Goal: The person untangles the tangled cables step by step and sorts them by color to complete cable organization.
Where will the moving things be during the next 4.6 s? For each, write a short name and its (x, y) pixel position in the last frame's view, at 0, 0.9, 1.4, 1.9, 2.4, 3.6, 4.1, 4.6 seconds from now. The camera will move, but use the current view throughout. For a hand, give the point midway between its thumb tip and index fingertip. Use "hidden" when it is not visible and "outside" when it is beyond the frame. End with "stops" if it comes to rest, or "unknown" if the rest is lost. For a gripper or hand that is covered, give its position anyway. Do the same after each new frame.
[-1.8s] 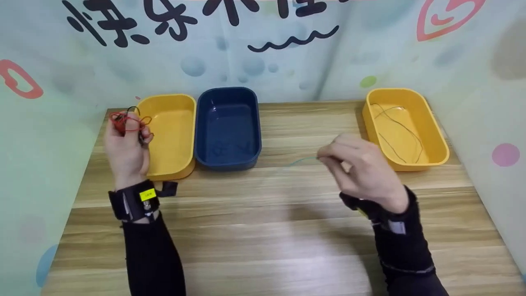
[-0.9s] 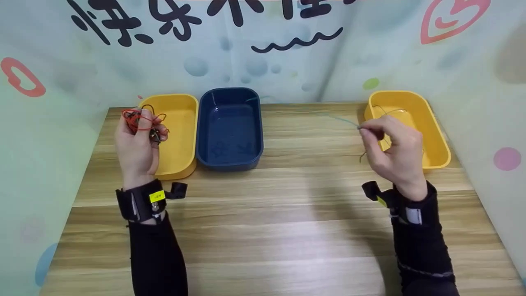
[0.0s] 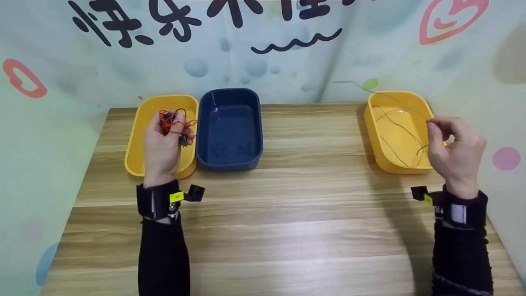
tangled bundle of wires: (175, 125) (190, 127) (203, 129) (211, 133) (221, 138) (235, 138) (245, 140) (241, 138)
thin green wire: (394, 99) (406, 110) (397, 123) (398, 124) (399, 125) (404, 128) stops
left hand: (181, 110) (198, 112) (208, 114) (219, 116) (234, 128) (241, 120) (250, 125) (248, 125)
right hand: (429, 117) (441, 126) (417, 135) (417, 142) (415, 134) (278, 149) (262, 152) (274, 152)

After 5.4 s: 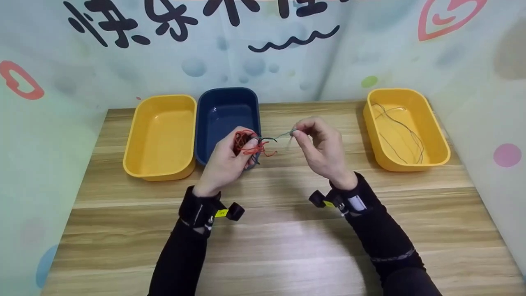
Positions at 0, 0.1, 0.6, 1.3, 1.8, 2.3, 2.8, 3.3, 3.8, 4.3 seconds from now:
tangled bundle of wires: (248, 145) (248, 145) (233, 142) (246, 156) (244, 155) (238, 152) (188, 125) (188, 126) (194, 127) (200, 129)
thin green wire: (281, 136) (284, 136) (276, 139) (287, 138) (291, 133) (286, 134) (309, 128) (313, 118) (326, 111) (402, 108)
left hand: (256, 135) (256, 136) (243, 133) (254, 152) (252, 151) (246, 146) (201, 114) (196, 113) (202, 114) (209, 117)
right hand: (293, 127) (294, 127) (293, 134) (310, 120) (316, 114) (316, 115) (327, 112) (332, 110) (357, 109) (423, 108)

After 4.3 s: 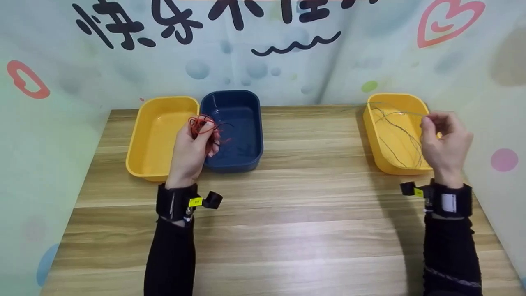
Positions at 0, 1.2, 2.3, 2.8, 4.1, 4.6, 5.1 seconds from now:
tangled bundle of wires: (204, 130) (211, 132) (222, 133) (249, 130) (299, 140) (301, 142) (309, 142)
thin green wire: (401, 113) (398, 126) hidden (401, 130) stops
left hand: (212, 118) (221, 122) (231, 123) (254, 119) (292, 138) stops
right hand: (422, 113) (417, 135) (386, 116) (319, 132) (290, 127) (296, 127) (306, 124)

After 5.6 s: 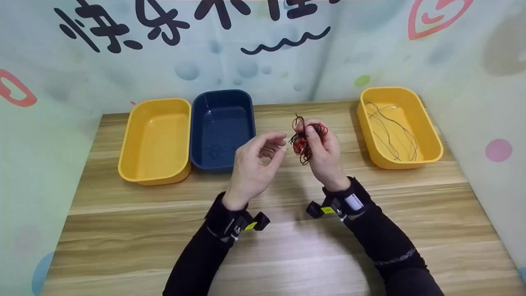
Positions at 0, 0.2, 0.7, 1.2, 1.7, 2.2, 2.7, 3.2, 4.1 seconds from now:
tangled bundle of wires: (305, 140) (301, 144) (300, 146) (303, 146) (301, 147) (298, 149) (303, 147) (311, 141) (298, 156)
thin black wire: hidden hidden hidden hidden (279, 146) (274, 143) (271, 138) (273, 139) (264, 144)
left hand: (285, 137) (288, 141) (290, 147) (287, 147) (275, 142) (268, 137) (259, 131) (254, 131) (245, 126)
right hand: (302, 122) (296, 126) (292, 131) (289, 134) (283, 139) (281, 143) (284, 140) (299, 126) (281, 160)

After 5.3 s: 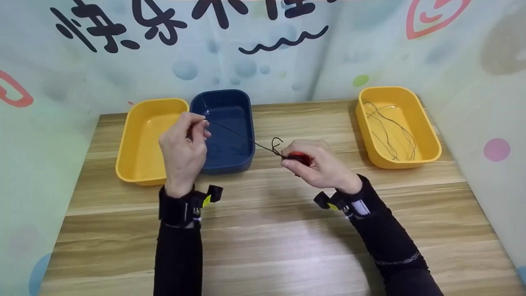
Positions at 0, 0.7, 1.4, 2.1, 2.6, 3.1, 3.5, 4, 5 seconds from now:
tangled bundle of wires: (298, 159) (300, 156) (309, 155) (343, 142) (356, 125) (357, 122) (355, 122) stops
thin black wire: (245, 138) (246, 138) (247, 136) (186, 108) (156, 102) (132, 123) (165, 141) (181, 142) (175, 144)
left hand: (204, 114) (201, 114) (192, 112) (136, 112) (102, 122) (94, 140) (134, 141) (155, 149) (160, 145)
right hand: (282, 158) (288, 156) (298, 156) (330, 139) (344, 119) (344, 115) (341, 116) stops

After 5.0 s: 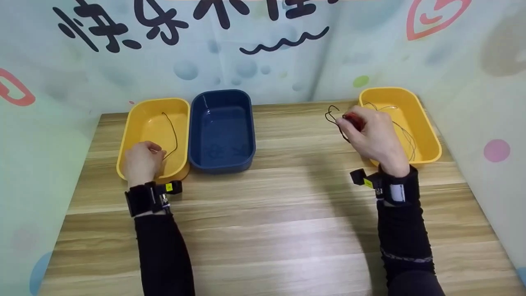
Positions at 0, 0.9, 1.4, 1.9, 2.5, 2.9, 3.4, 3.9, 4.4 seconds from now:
tangled bundle of wires: (352, 123) (349, 123) (330, 134) (308, 149) (307, 151) (308, 148) (318, 138) (329, 130) (338, 122)
thin black wire: hidden hidden hidden (284, 145) (289, 154) (295, 161) (304, 161) (313, 160) (318, 159)
left hand: (161, 145) (219, 114) (283, 147) (286, 145) (283, 145) (283, 147) (290, 153) (299, 164) (301, 168)
right hand: (339, 117) (337, 118) (316, 129) (294, 144) (291, 148) (295, 143) (304, 129) (317, 115) (332, 106)

